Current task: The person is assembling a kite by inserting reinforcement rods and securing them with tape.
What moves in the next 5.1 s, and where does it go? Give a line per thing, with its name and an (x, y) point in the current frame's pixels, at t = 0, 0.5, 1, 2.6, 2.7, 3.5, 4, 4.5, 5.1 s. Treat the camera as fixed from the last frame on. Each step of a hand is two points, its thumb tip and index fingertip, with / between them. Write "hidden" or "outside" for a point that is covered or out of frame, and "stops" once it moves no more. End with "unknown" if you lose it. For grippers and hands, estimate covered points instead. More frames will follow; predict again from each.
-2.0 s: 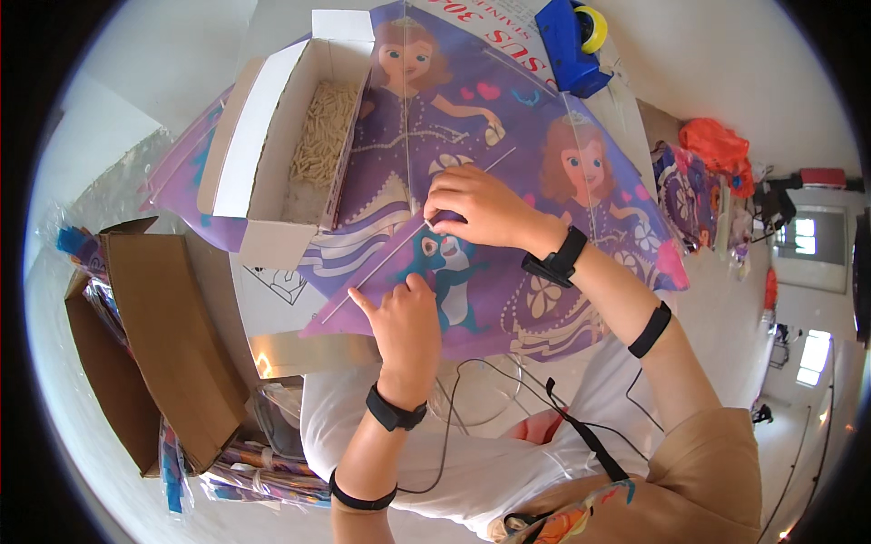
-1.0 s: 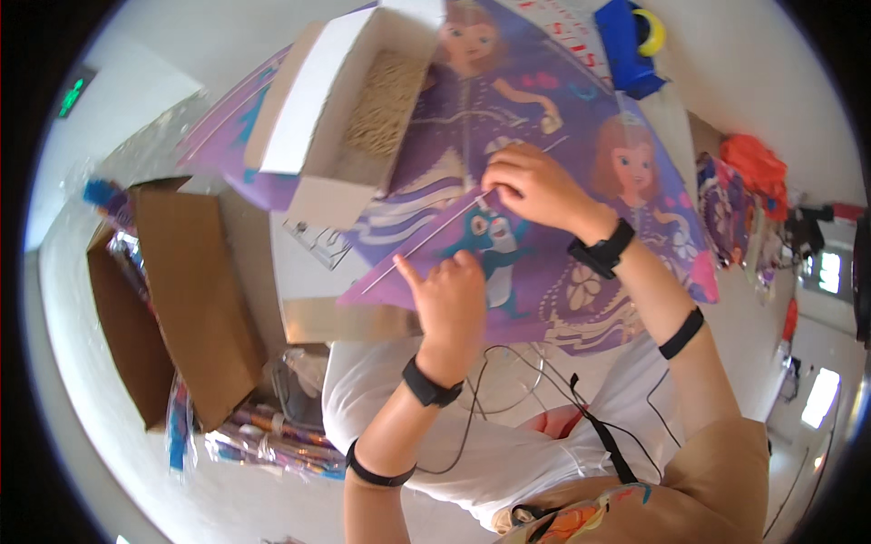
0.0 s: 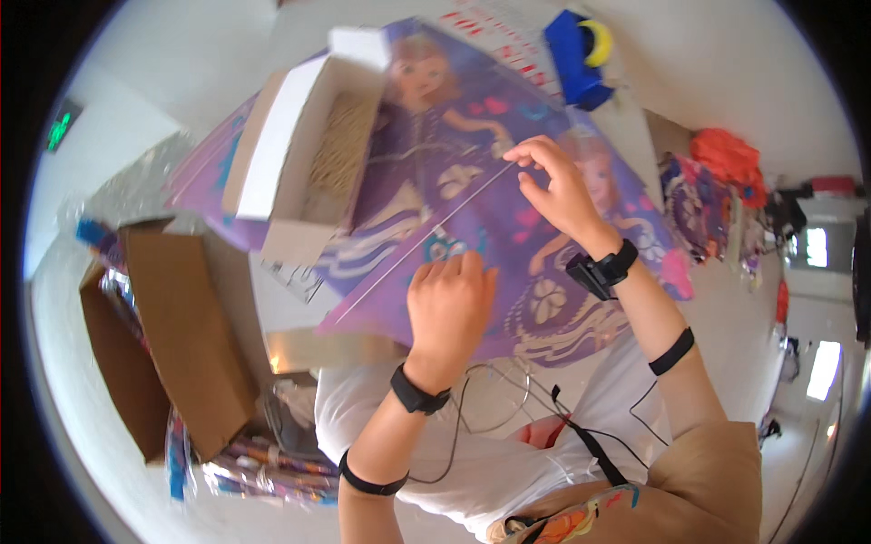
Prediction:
long clear tape strip: hidden hidden (601, 87) (661, 187) (669, 204) (439, 273) (430, 243) (418, 243) (417, 245)
left hand: (488, 271)/(472, 276) (595, 224)/(583, 211) (581, 87)/(584, 96) (617, 61)/(621, 60) (603, 57)/(608, 52) (290, 382)/(289, 376) (321, 328)/(324, 333) (329, 328)/(334, 336) (330, 327)/(332, 335)
right hand: (523, 179)/(513, 160) (592, 67)/(583, 76) (618, 89)/(605, 102) (666, 312)/(665, 307) (670, 313)/(670, 308) (585, 192)/(583, 185) (540, 160)/(541, 163) (517, 164)/(517, 149) (510, 169)/(519, 155)

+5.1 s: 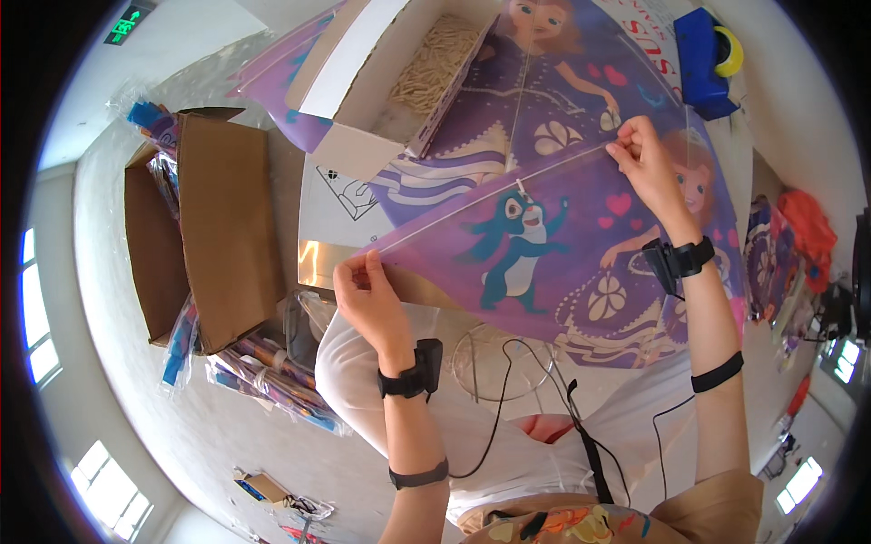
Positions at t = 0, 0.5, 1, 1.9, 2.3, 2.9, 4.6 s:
long clear tape strip: (493, 192) (497, 189) (497, 192) (494, 192) (496, 191) (524, 179) (524, 179)
left hand: (373, 251)/(373, 260) (373, 252)/(373, 261) (373, 251)/(372, 261) (376, 250)/(374, 263) (375, 250)/(365, 258) (486, 249)/(464, 203) (576, 241)/(568, 181)

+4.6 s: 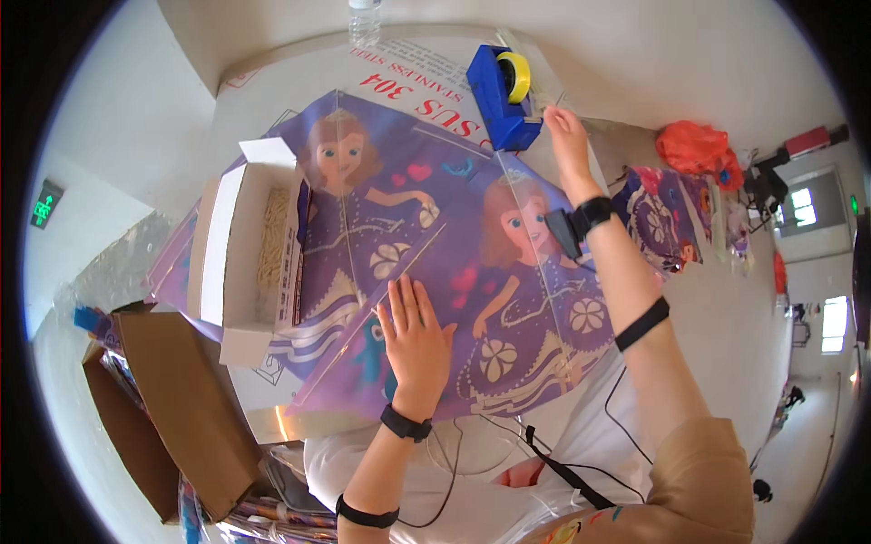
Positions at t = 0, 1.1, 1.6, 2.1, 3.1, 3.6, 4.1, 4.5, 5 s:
short clear tape piece: (536, 118) (534, 126) (532, 129) (450, 224) (437, 230) (439, 231) (445, 225) hidden hidden
right hand: (552, 107)/(551, 105) (538, 132)/(535, 133) (532, 137)/(529, 139) (455, 219)/(460, 218) (442, 230)/(440, 220) (445, 233)/(451, 207) (466, 188)/(463, 187) (544, 105)/(544, 108) (529, 95)/(531, 97)

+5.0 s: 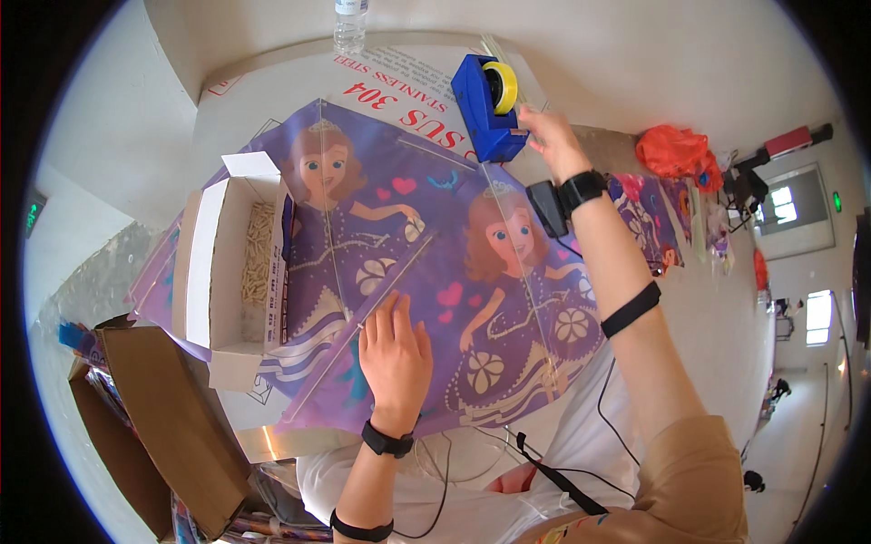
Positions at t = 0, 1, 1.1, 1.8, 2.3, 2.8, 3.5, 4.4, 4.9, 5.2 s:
short clear tape piece: (520, 120) (413, 265) (397, 288) (398, 287) (401, 289) (396, 289) hidden hidden hidden hidden
short clear tape piece: hidden hidden hidden hidden hidden hidden hidden (522, 122) (516, 142) (525, 142)
left hand: (415, 325)/(404, 300) (367, 351)/(355, 329) (371, 351)/(363, 330) (379, 344)/(368, 311) (377, 340)/(367, 305) (384, 327)/(380, 294) (399, 330)/(394, 295) (390, 336)/(402, 306) (381, 345)/(392, 318) (347, 350)/(357, 320)
right hand: (516, 106)/(517, 108) (424, 252)/(421, 250) (402, 289)/(399, 285) (393, 296)/(408, 268) (394, 294)/(411, 276) (394, 290)/(409, 276) (546, 223)/(546, 225) (525, 113)/(525, 115) (516, 150)/(515, 150) (520, 146)/(520, 150)

